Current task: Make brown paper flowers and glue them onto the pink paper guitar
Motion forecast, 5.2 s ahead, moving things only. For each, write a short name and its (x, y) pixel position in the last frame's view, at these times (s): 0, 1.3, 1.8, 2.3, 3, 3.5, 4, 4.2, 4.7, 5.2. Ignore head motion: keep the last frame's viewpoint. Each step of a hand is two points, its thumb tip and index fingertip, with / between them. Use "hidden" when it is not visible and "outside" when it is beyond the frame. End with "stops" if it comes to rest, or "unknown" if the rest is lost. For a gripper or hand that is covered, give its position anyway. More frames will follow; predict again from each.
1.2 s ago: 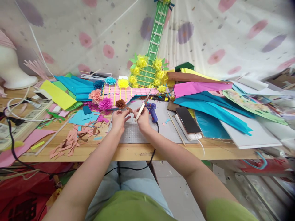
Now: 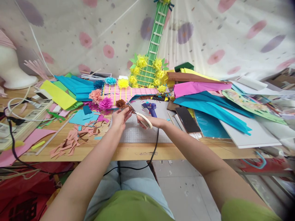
white-handled scissors: (139, 116) (143, 118) (144, 118) (144, 118) (142, 110) (138, 111) (138, 111) (138, 111) (139, 110) (142, 116)
folded brown paper piece: (130, 110) (131, 113) (132, 114) (131, 115) (131, 115) (129, 119) (129, 118) (130, 118) (130, 118) (127, 112)
left hand: (129, 109)/(121, 110) (130, 112)/(124, 110) (131, 113)/(127, 110) (131, 114)/(129, 111) (133, 115)/(123, 112) (132, 114)/(124, 115) (132, 118)/(121, 114) (132, 119)/(121, 116) (133, 119)/(124, 115) (129, 113)/(118, 109)
right hand: (135, 118)/(139, 124) (140, 124)/(145, 122) (141, 123)/(146, 123) (141, 124)/(146, 123) (133, 119)/(140, 115) (130, 121)/(135, 116) (129, 119)/(135, 118) (129, 119)/(135, 117) (130, 119)/(137, 114) (142, 106)/(138, 123)

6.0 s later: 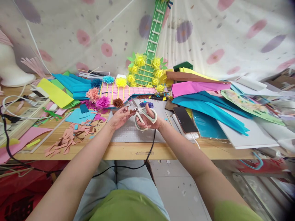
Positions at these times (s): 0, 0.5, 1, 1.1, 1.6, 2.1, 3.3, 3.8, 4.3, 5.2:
white-handled scissors: (142, 115) (170, 94) (164, 104) (164, 104) (162, 105) stops
folded brown paper piece: (132, 111) (124, 116) (135, 106) (137, 107) (131, 105) (136, 109) (135, 111) (135, 111) (132, 109) (132, 109)
left hand: (132, 113)/(127, 111) (125, 117)/(120, 111) (134, 107)/(134, 106) (135, 109)/(135, 107) (130, 106)/(125, 103) (134, 109)/(135, 105) (135, 111)/(131, 102) (134, 110)/(133, 105) (129, 107)/(128, 103) (115, 117)/(119, 114)
right hand: (146, 101)/(138, 120) (173, 86)/(162, 99) (159, 103)/(162, 106) (159, 104)/(162, 107) (157, 107)/(161, 110) stops

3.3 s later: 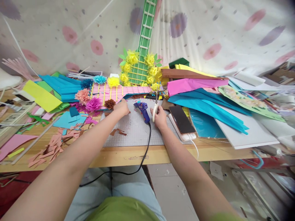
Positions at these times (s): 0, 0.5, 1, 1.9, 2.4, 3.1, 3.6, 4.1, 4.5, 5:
white-handled scissors: (155, 107) (156, 107) (156, 107) (156, 108) (161, 106) (123, 110) (126, 110) (129, 109) (127, 118) (126, 118)
folded brown paper piece: hidden hidden hidden (109, 117) (107, 114) (115, 117) (116, 118) (115, 113) (112, 107) (117, 107)
left hand: (129, 113)/(124, 103) (128, 112)/(127, 106) (122, 108)/(121, 104) (107, 120)/(112, 116) (107, 116)/(102, 111) (116, 120)/(111, 110) (117, 121)/(110, 114) (118, 115)/(110, 113) (112, 110)/(107, 109) (117, 109)/(114, 108)
right hand: (150, 109)/(154, 111) (151, 109)/(155, 112) (151, 109)/(155, 111) (151, 109)/(155, 112) (154, 106)/(158, 108) (115, 120)/(122, 114) (114, 118)/(123, 115) (114, 112)/(124, 112) (119, 118)/(125, 123) (118, 118)/(124, 125)

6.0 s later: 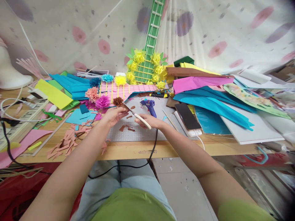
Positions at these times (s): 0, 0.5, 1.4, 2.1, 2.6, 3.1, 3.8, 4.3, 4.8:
white-handled scissors: (138, 117) (140, 118) (144, 112) (136, 111) (141, 106) (142, 109) (139, 114) (140, 114) (142, 115)
left hand: (126, 110)/(127, 108) (129, 112)/(126, 110) (128, 115)/(121, 109) (129, 113)/(122, 105) (130, 110)/(125, 110) (127, 108)/(119, 108) (127, 107)/(126, 105) (128, 108)/(128, 107) (130, 109)/(129, 108)
right hand: (133, 121)/(139, 122) (135, 123)/(142, 123) (139, 115)/(145, 119) (128, 112)/(130, 111) (132, 109)/(138, 108) (134, 109)/(137, 113) (132, 114)/(138, 120) (134, 117)/(141, 120) (137, 119)/(144, 123)

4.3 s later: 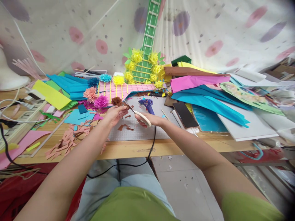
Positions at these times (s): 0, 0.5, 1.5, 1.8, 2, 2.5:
right hand: (132, 116)/(139, 119) (135, 118)/(142, 122) (135, 118)/(141, 119) (136, 119)/(142, 120) (138, 119)/(143, 120) (140, 120)/(145, 121)

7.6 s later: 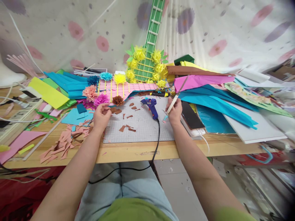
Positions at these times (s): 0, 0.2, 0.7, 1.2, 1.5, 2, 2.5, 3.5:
white-handled scissors: hidden (169, 94) (130, 108) (133, 108) (132, 109) (133, 108) (126, 118) (128, 120)
folded brown paper piece: (112, 110) (116, 112) (119, 115) (121, 115) (121, 113) (120, 112) (116, 111) (118, 113)
left hand: (111, 111)/(110, 105) (115, 113)/(115, 107) (120, 114)/(118, 109) (123, 116)/(116, 111) (122, 114)/(114, 109) (122, 114)/(112, 110) (113, 110)/(112, 110) (118, 114)/(120, 112)

